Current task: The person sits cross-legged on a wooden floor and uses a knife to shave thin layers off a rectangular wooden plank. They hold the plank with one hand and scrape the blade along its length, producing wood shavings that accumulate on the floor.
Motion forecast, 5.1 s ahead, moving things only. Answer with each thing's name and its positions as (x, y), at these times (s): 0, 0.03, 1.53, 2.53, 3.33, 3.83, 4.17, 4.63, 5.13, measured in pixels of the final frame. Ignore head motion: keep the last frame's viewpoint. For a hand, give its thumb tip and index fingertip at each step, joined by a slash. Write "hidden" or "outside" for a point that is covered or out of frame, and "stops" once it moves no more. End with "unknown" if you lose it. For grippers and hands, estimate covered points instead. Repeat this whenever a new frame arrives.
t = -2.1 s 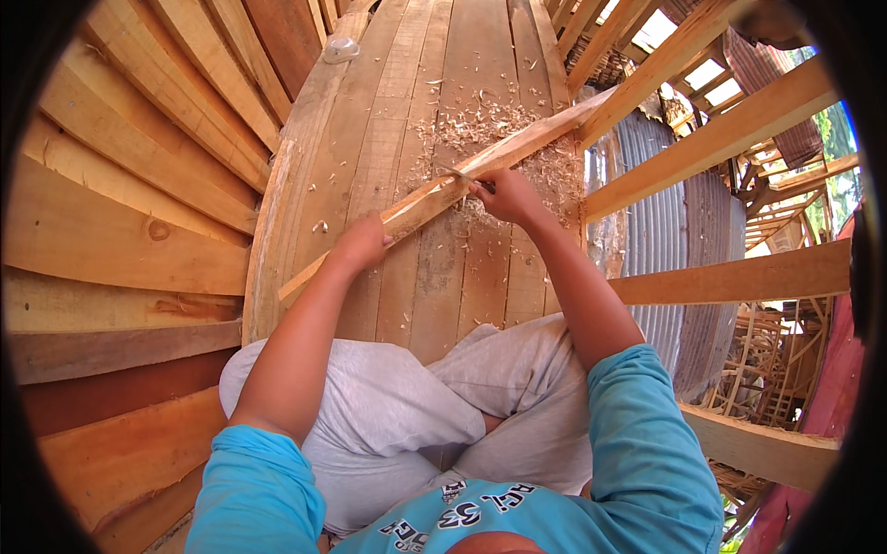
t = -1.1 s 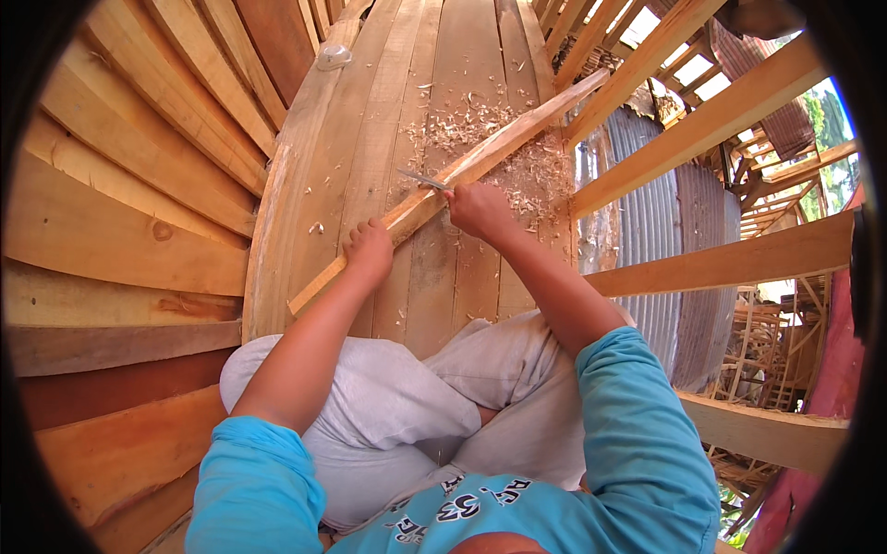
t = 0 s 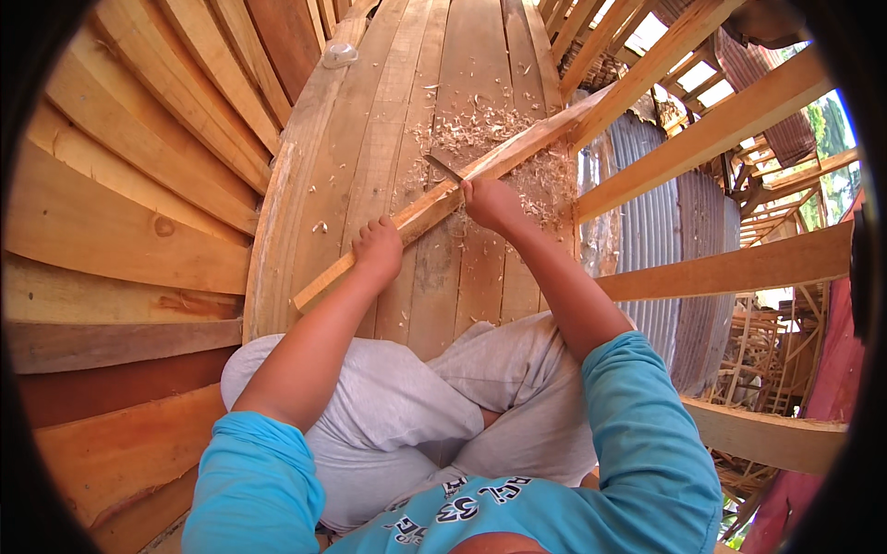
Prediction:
long tapered wooden plank: (463, 180) (464, 181) (461, 186) (459, 182) (468, 165) (472, 165) (497, 170) (503, 160) (495, 189)
knife with dark handle: (460, 179) (464, 178) (476, 172) (451, 182) (487, 170) (503, 162) (516, 160) (510, 170) (490, 208)
left hand: (387, 248)/(382, 230) (388, 247)/(382, 230) (387, 252)/(381, 232) (387, 248)/(377, 227) (402, 214)/(392, 190) (247, 159)/(284, 160) (403, 234)/(431, 214) (277, 351)/(359, 259) (244, 494)/(328, 366)
right hand: (472, 177)/(483, 192) (474, 175)/(484, 191) (480, 175)/(486, 193) (456, 186)/(465, 207) (444, 171)/(446, 179) (471, 158)/(478, 168) (486, 157)/(488, 165) (460, 166)/(469, 194) (430, 212)/(448, 248)

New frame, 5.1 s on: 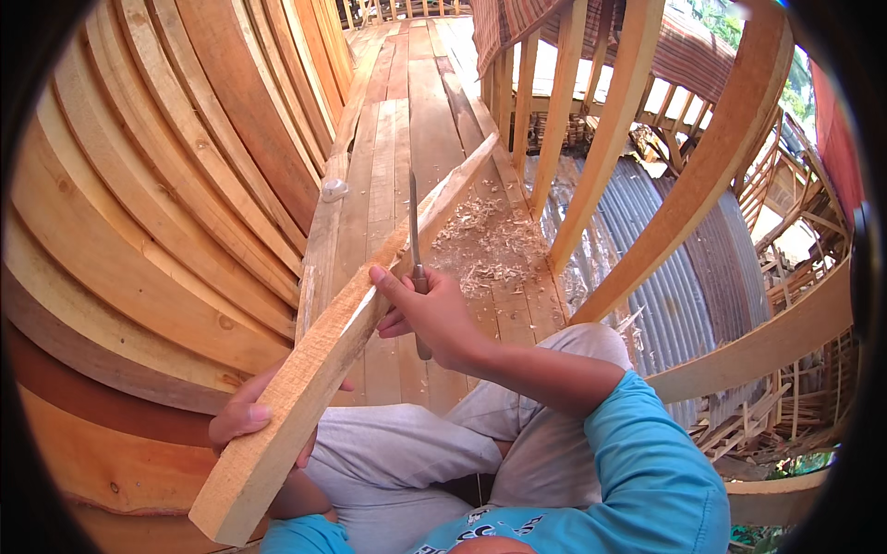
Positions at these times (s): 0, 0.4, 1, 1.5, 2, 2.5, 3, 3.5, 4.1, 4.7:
long tapered wooden plank: (402, 244) (423, 234) (435, 236) (421, 246) (410, 261) (413, 260) (416, 260) (413, 261) (416, 262) (420, 259)
knife with dark handle: (417, 260) (443, 238) (450, 238) (412, 280) (402, 298) (411, 282) (411, 274) (405, 285) (392, 310) (398, 302)
left hand: (260, 404)/(329, 370) (349, 350)/(381, 325) (374, 298)/(408, 299) (363, 312)/(405, 319) (369, 327)/(400, 334) (373, 328)/(404, 333) (376, 331)/(407, 335) (375, 334)/(406, 340) (377, 337)/(408, 340) (381, 339)/(411, 342)
right hand: (378, 270)/(401, 294) (408, 247)/(425, 264) (439, 242)/(449, 263) (426, 281)/(430, 283) (415, 279)/(437, 300) (422, 268)/(443, 291) (425, 267)/(444, 290) (435, 258)/(454, 284) (420, 272)/(444, 293) (427, 266)/(449, 289)

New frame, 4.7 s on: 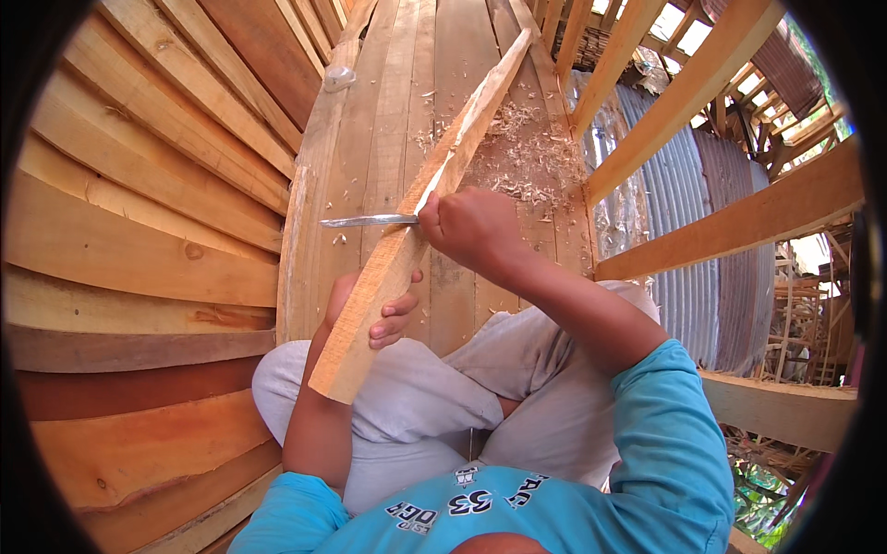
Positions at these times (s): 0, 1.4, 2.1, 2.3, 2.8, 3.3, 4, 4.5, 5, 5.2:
long tapered wooden plank: (439, 169) (436, 165) (456, 153) (454, 152) (448, 152) (456, 151) (457, 162) (450, 168) (448, 162) (464, 157)
knife with dark handle: (405, 219) (413, 209) (507, 122) (474, 136) (461, 141) (462, 142) (480, 146) (492, 148) (531, 126) (536, 152)
left hand: (379, 269)/(417, 275) (381, 260)/(415, 269) (387, 257)/(422, 274) (385, 257)/(420, 272) (386, 255)/(420, 271) (386, 257)/(420, 274) (386, 256)/(421, 272) (398, 256)/(435, 277) (391, 249)/(426, 266) (396, 252)/(432, 267)
right hand: (447, 179)/(471, 209) (453, 171)/(473, 199) (509, 125)/(515, 144) (483, 131)/(479, 151) (459, 148)/(482, 167) (464, 136)/(486, 169) (482, 138)/(503, 172) (500, 143)/(517, 178) (540, 128)/(552, 176) (533, 151)/(547, 182)

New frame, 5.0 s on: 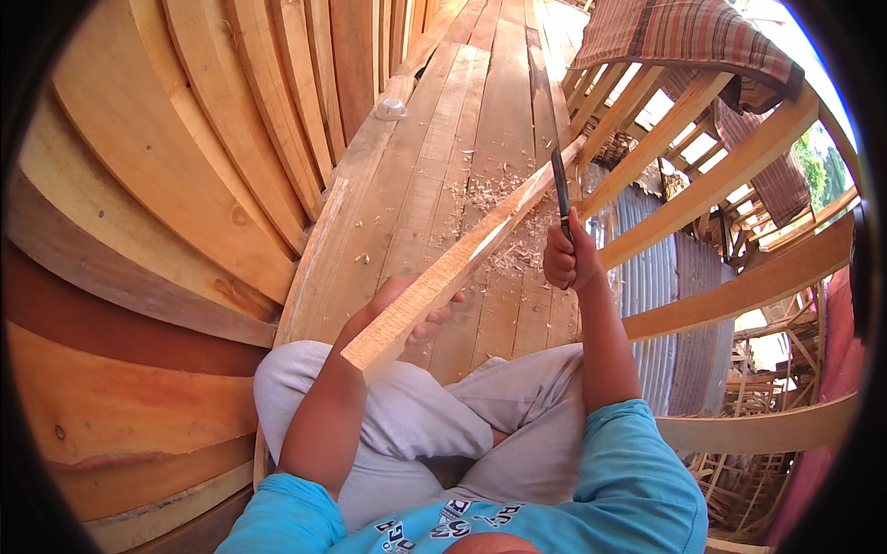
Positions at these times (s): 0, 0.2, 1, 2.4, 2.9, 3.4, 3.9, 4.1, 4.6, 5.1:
long tapered wooden plank: (502, 219) (514, 218) (518, 219) (513, 225) (517, 221) (518, 218) (526, 217) stops
knife with dark handle: (564, 208) (556, 228) (515, 227) (503, 234) (522, 211) (477, 245) (494, 226) (503, 220) (513, 220) (513, 224)
left hand: (432, 277)/(459, 300) (436, 281)/(462, 302) (424, 285)/(453, 305) (454, 268)/(479, 288) (462, 270)/(483, 289) (444, 269)/(476, 286) (441, 264)/(480, 279) (442, 265)/(482, 281) (457, 268)/(489, 284) (451, 268)/(482, 285)
right hand: (571, 211)/(570, 250) (555, 227)/(559, 254) (528, 246)/(526, 231) (528, 229)/(527, 251) (548, 218)/(545, 234) (504, 239)/(507, 260) (519, 220)/(519, 239) (529, 217)/(526, 235) (538, 221)/(536, 240) (529, 227)/(527, 249)

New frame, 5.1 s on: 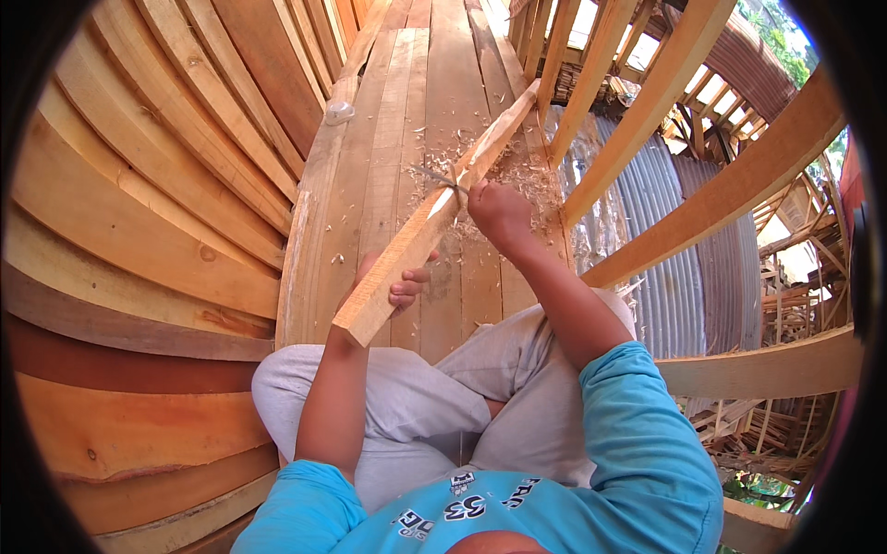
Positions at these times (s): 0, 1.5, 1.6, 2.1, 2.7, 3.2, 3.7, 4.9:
long tapered wooden plank: (460, 183) (442, 188) (441, 188) (454, 180) stops
knife with dark handle: (459, 187) (448, 191) (419, 226) (468, 179) (471, 177) (427, 221) (460, 178) (477, 171)
right hand: (474, 185)/(482, 208) (467, 187)/(478, 211) (445, 210)/(462, 236) (488, 173)/(496, 194) (488, 162)/(501, 180) (457, 199)/(473, 223) (476, 173)/(487, 201) (486, 170)/(494, 188)

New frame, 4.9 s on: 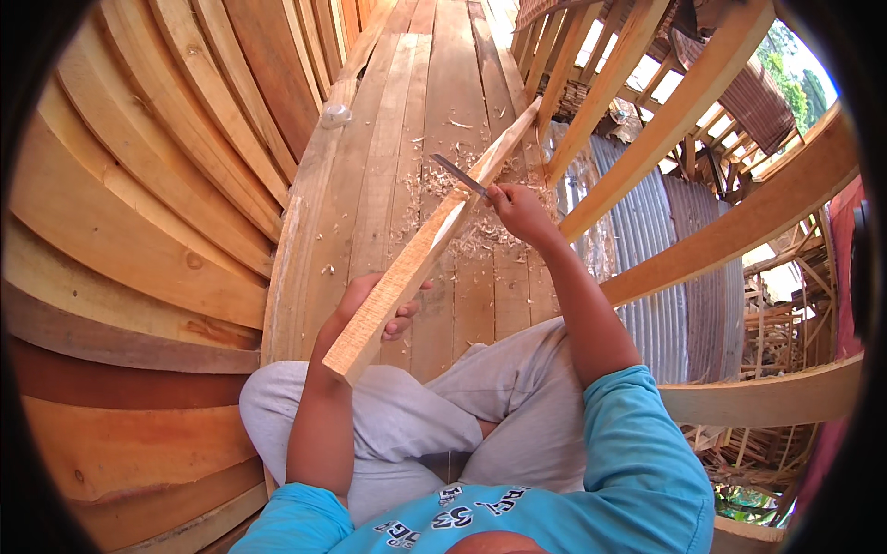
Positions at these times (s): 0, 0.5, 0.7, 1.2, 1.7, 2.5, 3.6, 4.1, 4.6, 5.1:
long tapered wooden plank: (456, 205) (462, 203) (467, 203) (468, 204) (462, 207) (447, 205) (462, 193) (453, 190) (451, 193) (443, 190)
knife with dark handle: (480, 190) (466, 199) (460, 197) (498, 174) (518, 181) (437, 219) (480, 190) (466, 188) (458, 203) (430, 224)
left hand: (396, 274)/(427, 288) (396, 277)/(427, 289) (395, 276)/(427, 290) (391, 278)/(422, 291) (390, 276)/(423, 288) (380, 264)/(417, 283) (386, 284)/(417, 302) (391, 280)/(421, 295) (396, 259)/(428, 276) (383, 272)/(414, 273)
right hand: (489, 189)/(494, 207) (465, 203)/(484, 225) (463, 198)/(479, 227) (497, 168)/(513, 203) (511, 185)/(531, 211) (446, 232)/(452, 223) (452, 198)/(462, 215) (445, 192)/(453, 207) (458, 211)/(467, 223) (438, 231)/(448, 243)

